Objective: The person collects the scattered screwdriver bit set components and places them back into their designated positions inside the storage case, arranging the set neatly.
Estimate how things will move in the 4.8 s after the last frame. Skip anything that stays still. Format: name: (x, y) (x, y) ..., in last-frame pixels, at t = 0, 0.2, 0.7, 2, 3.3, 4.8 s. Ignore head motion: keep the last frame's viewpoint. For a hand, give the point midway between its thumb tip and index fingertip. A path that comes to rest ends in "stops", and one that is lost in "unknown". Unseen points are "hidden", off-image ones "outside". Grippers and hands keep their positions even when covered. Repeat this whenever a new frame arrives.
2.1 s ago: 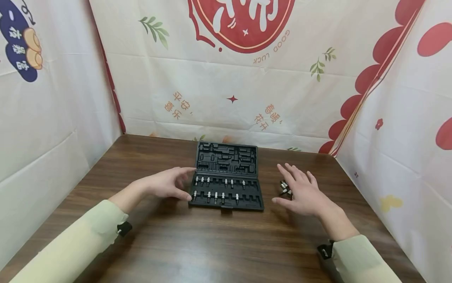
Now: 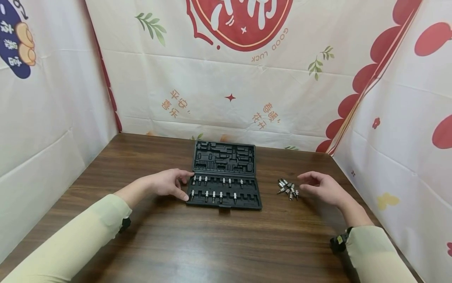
silver screwdriver bit socket: (297, 193) (297, 193) (297, 193) (298, 193) (294, 180) (257, 167)
right hand: (306, 182) (306, 187) (305, 193) (304, 196) (301, 181) (263, 167)

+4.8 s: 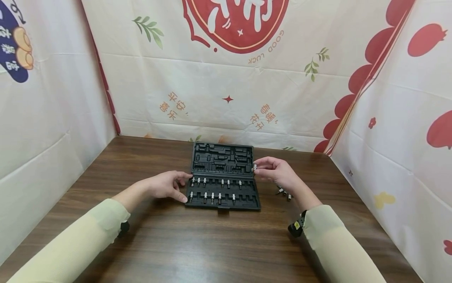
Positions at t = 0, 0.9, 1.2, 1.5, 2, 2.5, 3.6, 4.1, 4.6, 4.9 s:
silver screwdriver bit socket: (255, 167) (232, 170) (225, 168) (221, 168) (218, 167) (215, 171) (211, 180) stops
right hand: (262, 168) (239, 170) (232, 168) (228, 167) (224, 167) (221, 171) (218, 180) stops

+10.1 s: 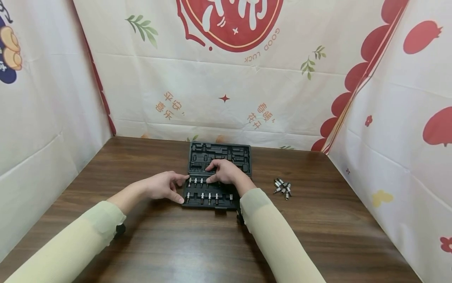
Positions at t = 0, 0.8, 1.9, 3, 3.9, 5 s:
right hand: (213, 176) (214, 177) (239, 165) (297, 182) (297, 190) (296, 193)

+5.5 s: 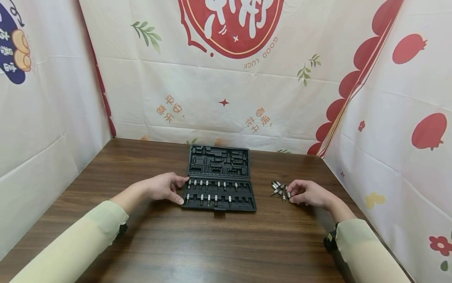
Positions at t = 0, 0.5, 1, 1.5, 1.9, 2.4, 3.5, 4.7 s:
silver screwdriver bit socket: (289, 194) (291, 191) (280, 182) (267, 179) (257, 175) (246, 172) (227, 174) (216, 180)
right hand: (296, 196) (298, 193) (286, 183) (273, 179) (263, 175) (253, 172) (234, 174) (223, 181)

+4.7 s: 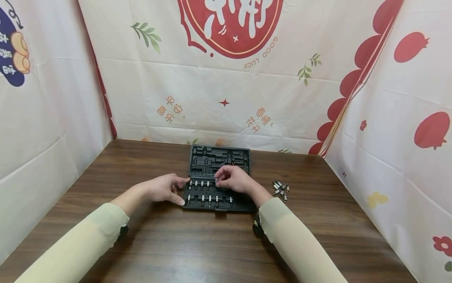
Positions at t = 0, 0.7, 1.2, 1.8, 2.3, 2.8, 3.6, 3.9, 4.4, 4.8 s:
right hand: (223, 181) (221, 183) (221, 184) (222, 184) (222, 184) (222, 183) (224, 178) (228, 179) (251, 179) (280, 177)

